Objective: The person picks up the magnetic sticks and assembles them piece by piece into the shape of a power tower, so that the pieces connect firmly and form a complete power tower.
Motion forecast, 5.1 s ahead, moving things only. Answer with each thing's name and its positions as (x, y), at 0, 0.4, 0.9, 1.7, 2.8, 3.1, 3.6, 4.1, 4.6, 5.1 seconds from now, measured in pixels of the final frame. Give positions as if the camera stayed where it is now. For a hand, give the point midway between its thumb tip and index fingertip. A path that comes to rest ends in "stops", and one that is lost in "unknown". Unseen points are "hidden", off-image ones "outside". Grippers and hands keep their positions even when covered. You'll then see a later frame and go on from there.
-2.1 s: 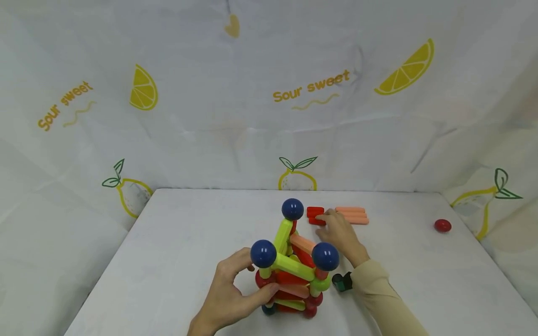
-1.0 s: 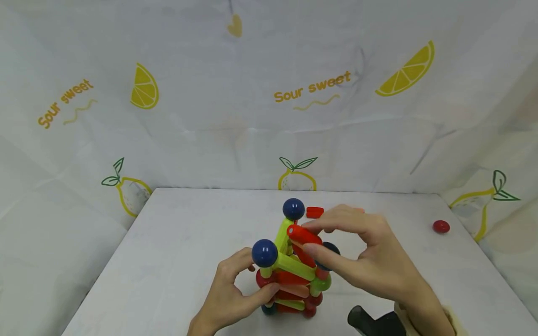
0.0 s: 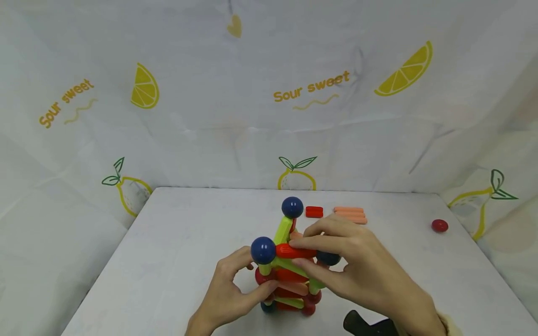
multicolored magnetic tower: (290, 265) (272, 256) (271, 254) (287, 265) (287, 264) (287, 264) (286, 263) (269, 255) (267, 252) (284, 259)
red magnetic stick: (295, 251) (263, 237) (261, 235) (270, 238) (277, 228) (277, 228) (274, 227) (263, 214) (263, 212) (289, 219)
red magnetic stick: (314, 215) (314, 215) (313, 214) (319, 221) (298, 244) (295, 251) (287, 251) (256, 238) (256, 238) (264, 233)
left hand: (280, 266) (252, 243) (273, 248) (281, 260) (293, 269) (293, 269) (284, 265) (243, 238) (271, 247) (275, 251)
right hand: (300, 259) (326, 215) (316, 214) (322, 225) (293, 255) (288, 265) (301, 242) (322, 203) (318, 218) (322, 211)

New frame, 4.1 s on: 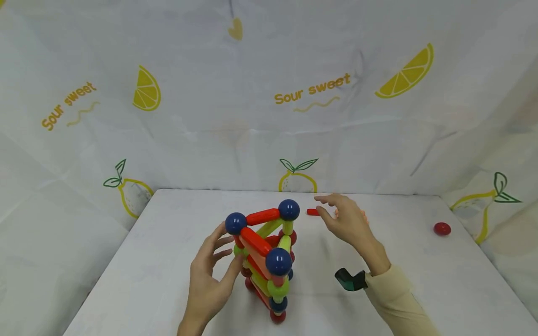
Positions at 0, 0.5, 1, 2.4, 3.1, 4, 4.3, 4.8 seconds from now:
multicolored magnetic tower: (269, 258) (267, 255) (284, 262) stops
red magnetic stick: (263, 217) (263, 215) (289, 223) (295, 224) stops
red magnetic stick: (256, 241) (256, 240) (264, 236) (270, 226) stops
red magnetic stick: (314, 212) (312, 215) (319, 210) (283, 246) (287, 248) stops
peach magnetic stick: (355, 223) (355, 223) (355, 223) (355, 223) hidden (348, 229) (337, 209) (308, 216)
left hand: (244, 241) (271, 250) (275, 254) (280, 267) (286, 266) stops
right hand: (323, 206) (319, 220) (323, 214) (290, 256) (303, 236) (352, 230) (339, 209) (314, 216)

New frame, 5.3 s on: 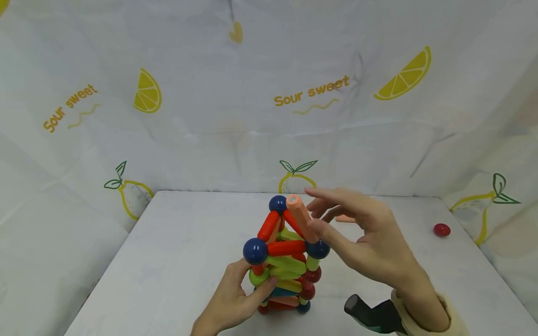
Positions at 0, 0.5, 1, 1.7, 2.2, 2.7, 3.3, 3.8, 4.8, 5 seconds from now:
red magnetic stick: (293, 223) (293, 223) (293, 223) (293, 223) (293, 223) (293, 223) (293, 223) (291, 213) (277, 217) (277, 217)
red magnetic stick: (268, 226) (268, 226) (268, 226) (268, 226) (268, 226) (268, 226) (268, 226) (272, 233) (284, 243) (284, 243)
red magnetic stick: (286, 247) (286, 247) (286, 247) (286, 247) (286, 247) (286, 247) (286, 247) (300, 237) (296, 222) (296, 222)
peach magnetic stick: (303, 218) (305, 224) (305, 224) (305, 224) (305, 224) (305, 224) (305, 224) (309, 200) (295, 181) (295, 181)
peach magnetic stick: (346, 219) (344, 218) (346, 227) (290, 185) (285, 191) (286, 200) (285, 201) (276, 197) (270, 206) (270, 205)
peach magnetic stick: (351, 213) (351, 213) (351, 213) hidden hidden hidden (345, 213) (345, 226) (304, 212) (303, 211)
left hand: (284, 264) (285, 264) (285, 264) (286, 266) (286, 267) (287, 268) (276, 238) (285, 236) (280, 206) (280, 205)
right hand: (317, 207) (348, 216) (349, 228) (298, 183) (292, 192) (307, 193) (355, 218) (350, 228) (305, 210) (304, 207)

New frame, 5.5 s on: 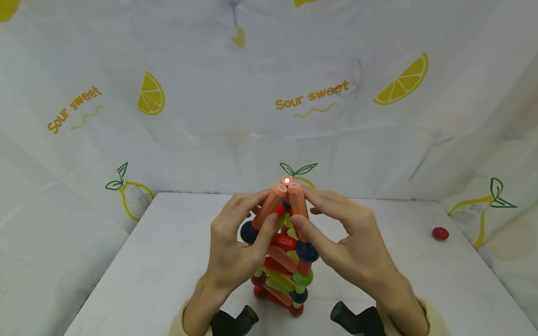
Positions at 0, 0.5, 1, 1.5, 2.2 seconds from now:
left hand: (280, 206) (280, 207) (273, 236) (277, 241) unknown
right hand: (300, 206) (298, 209) (402, 190) (443, 234) unknown

